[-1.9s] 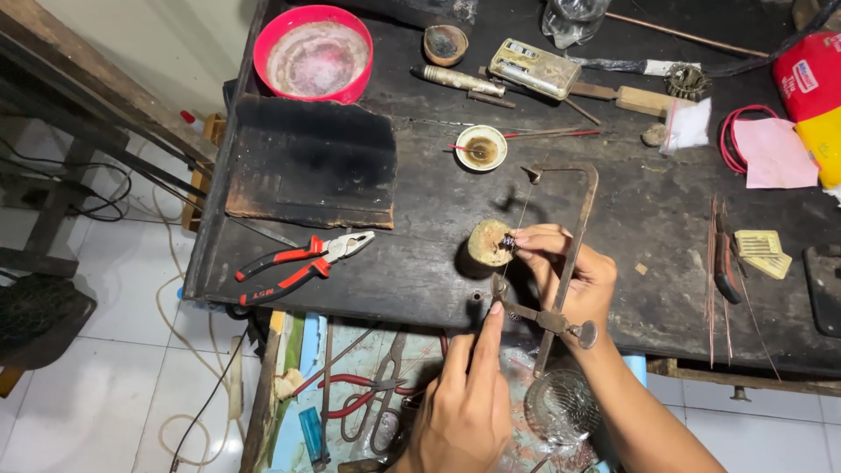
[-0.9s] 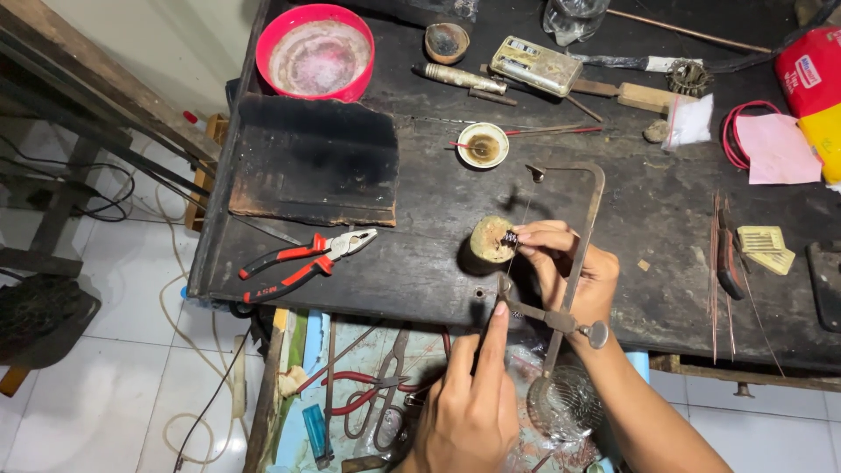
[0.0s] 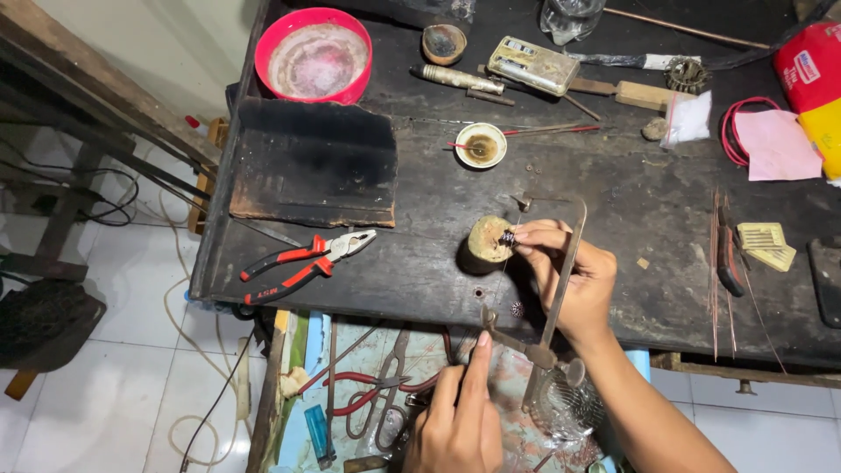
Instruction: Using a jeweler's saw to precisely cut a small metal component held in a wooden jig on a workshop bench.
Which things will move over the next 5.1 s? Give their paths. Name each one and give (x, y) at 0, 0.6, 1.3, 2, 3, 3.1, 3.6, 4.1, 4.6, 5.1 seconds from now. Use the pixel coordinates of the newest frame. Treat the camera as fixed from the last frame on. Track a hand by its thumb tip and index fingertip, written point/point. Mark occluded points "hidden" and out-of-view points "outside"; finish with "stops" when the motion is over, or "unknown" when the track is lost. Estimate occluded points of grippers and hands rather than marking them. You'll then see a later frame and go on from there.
jeweler's saw: (556, 306) (563, 290) (559, 315) (559, 315) (557, 294) (550, 305) (506, 302) (450, 273) (442, 271) (434, 285)
left hand: (469, 390)/(486, 336) (478, 377)/(493, 322) (464, 404)/(488, 346) (463, 408)/(486, 344) (481, 371)/(488, 325) (475, 384)/(485, 334) (470, 390)/(476, 338) (473, 383)/(471, 332) (471, 380)/(471, 331) (462, 399)/(462, 352)

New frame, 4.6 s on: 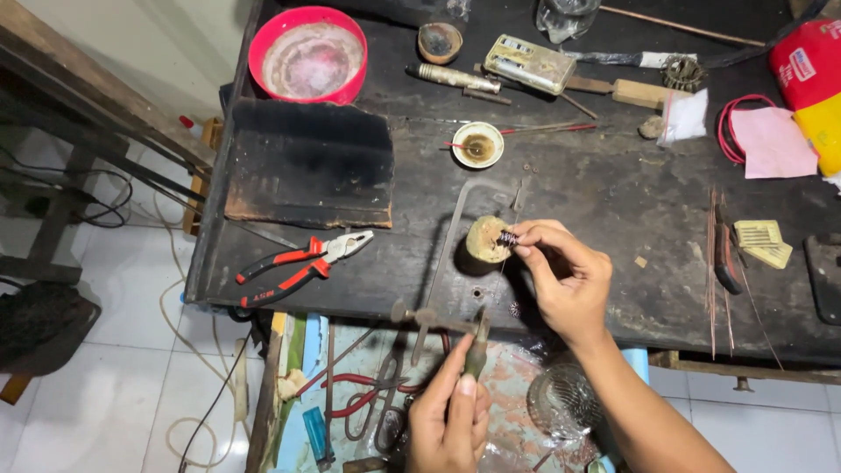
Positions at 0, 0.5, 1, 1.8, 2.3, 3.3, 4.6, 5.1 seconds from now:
jeweler's saw: (439, 272) (431, 286) (545, 301) (557, 292) (561, 284) (565, 269) (557, 311) (557, 315)
left hand: (469, 382)/(469, 333) (461, 401)/(460, 353) (477, 379)/(480, 330) (472, 376)/(486, 323) (483, 375)/(490, 315) (490, 364)/(494, 302) (459, 404)/(483, 342) (454, 401)/(480, 352)

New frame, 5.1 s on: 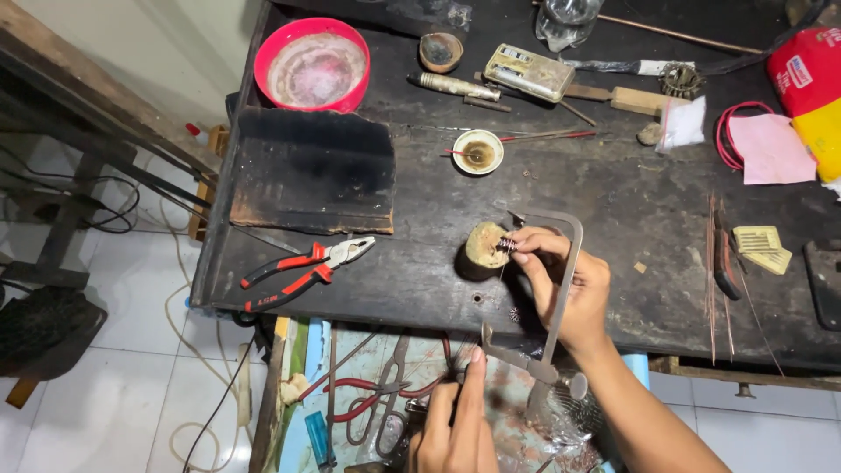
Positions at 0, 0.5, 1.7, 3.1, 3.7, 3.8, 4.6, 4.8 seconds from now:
jeweler's saw: (557, 319) (557, 317) (541, 322) (558, 294) (559, 284) (559, 283) (456, 261) (436, 283)
left hand: (456, 404)/(481, 355) (464, 397)/(487, 348) (468, 399)/(476, 357) (485, 374)/(487, 325) (490, 371)/(489, 318) (490, 368)/(488, 317) (473, 368)/(473, 318) (460, 389)/(459, 344)

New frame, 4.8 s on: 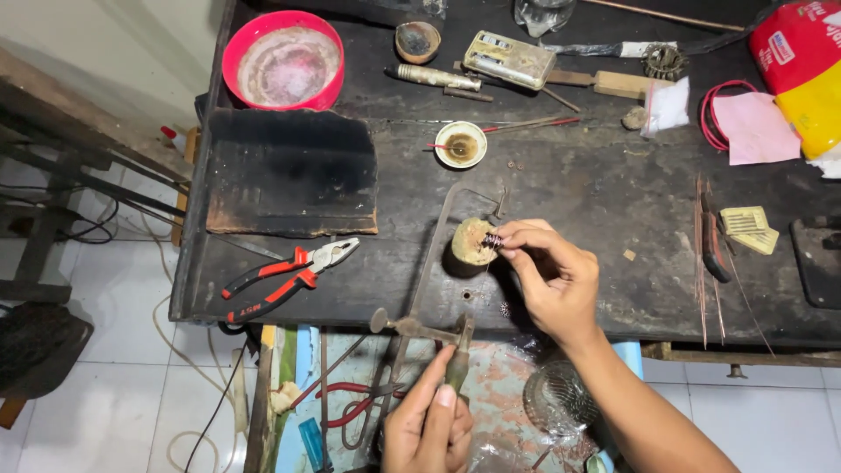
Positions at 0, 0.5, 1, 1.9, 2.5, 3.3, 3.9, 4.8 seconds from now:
jeweler's saw: (422, 282) (423, 270) (424, 270) (424, 303) (533, 304) (533, 301) (540, 299) (552, 273)
left hand: (451, 390)/(449, 344) (452, 373)/(457, 328) (450, 374)/(455, 328) (442, 414)/(444, 370) (461, 374)/(465, 333) (462, 379)/(466, 332) (468, 378)/(467, 332) (484, 359)/(479, 311)

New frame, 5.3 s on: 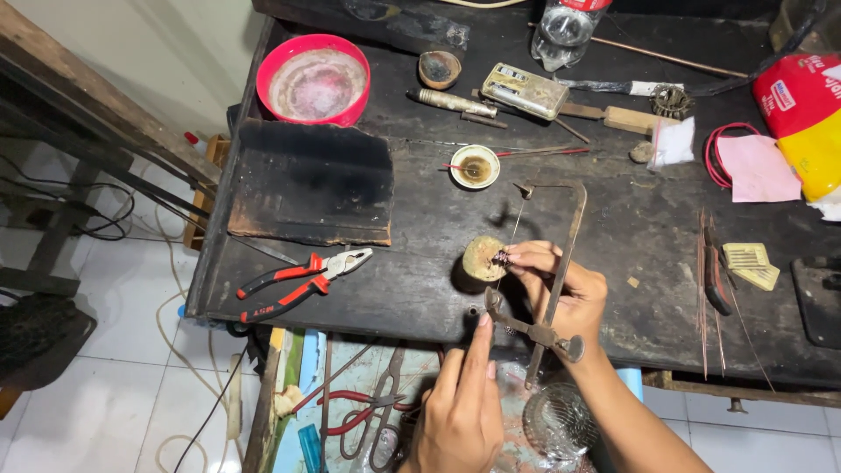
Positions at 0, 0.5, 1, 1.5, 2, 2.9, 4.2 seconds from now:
jeweler's saw: (556, 290) (553, 297) (541, 319) (545, 333) (552, 316) (552, 319) (537, 301)
left hand: (488, 367)/(486, 321) (485, 373)/(484, 328) (474, 393)/(475, 346) (468, 403)/(475, 361) (478, 386)/(480, 343) (474, 394)/(477, 353) (474, 381)/(475, 332)

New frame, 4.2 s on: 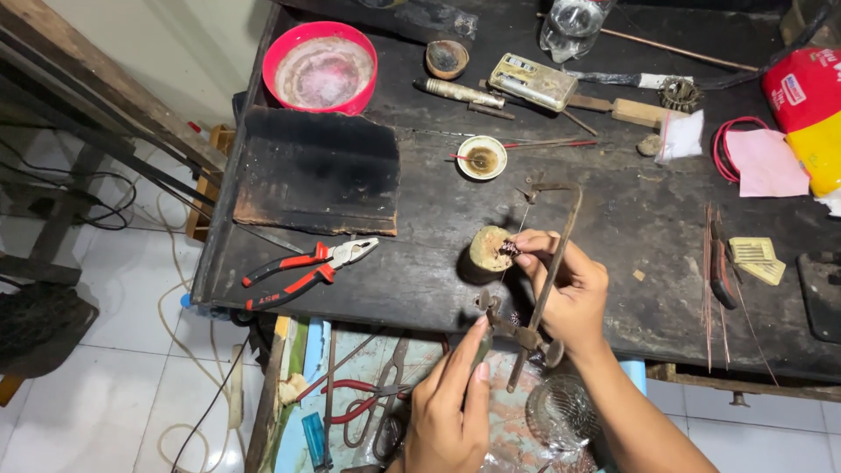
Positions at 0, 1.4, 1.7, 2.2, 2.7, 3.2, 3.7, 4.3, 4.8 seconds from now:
jeweler's saw: (545, 290) (461, 263) (462, 262) (476, 319) (562, 291) (554, 292) (545, 317) (550, 308) (550, 308)
left hand: (480, 369)/(482, 320) (475, 364)/(478, 317) (474, 361)/(477, 318) (470, 390)/(469, 345) (488, 369)/(493, 324) (484, 373)/(491, 326) (476, 394)/(479, 350) (473, 382)/(479, 336) (474, 383)/(478, 338)

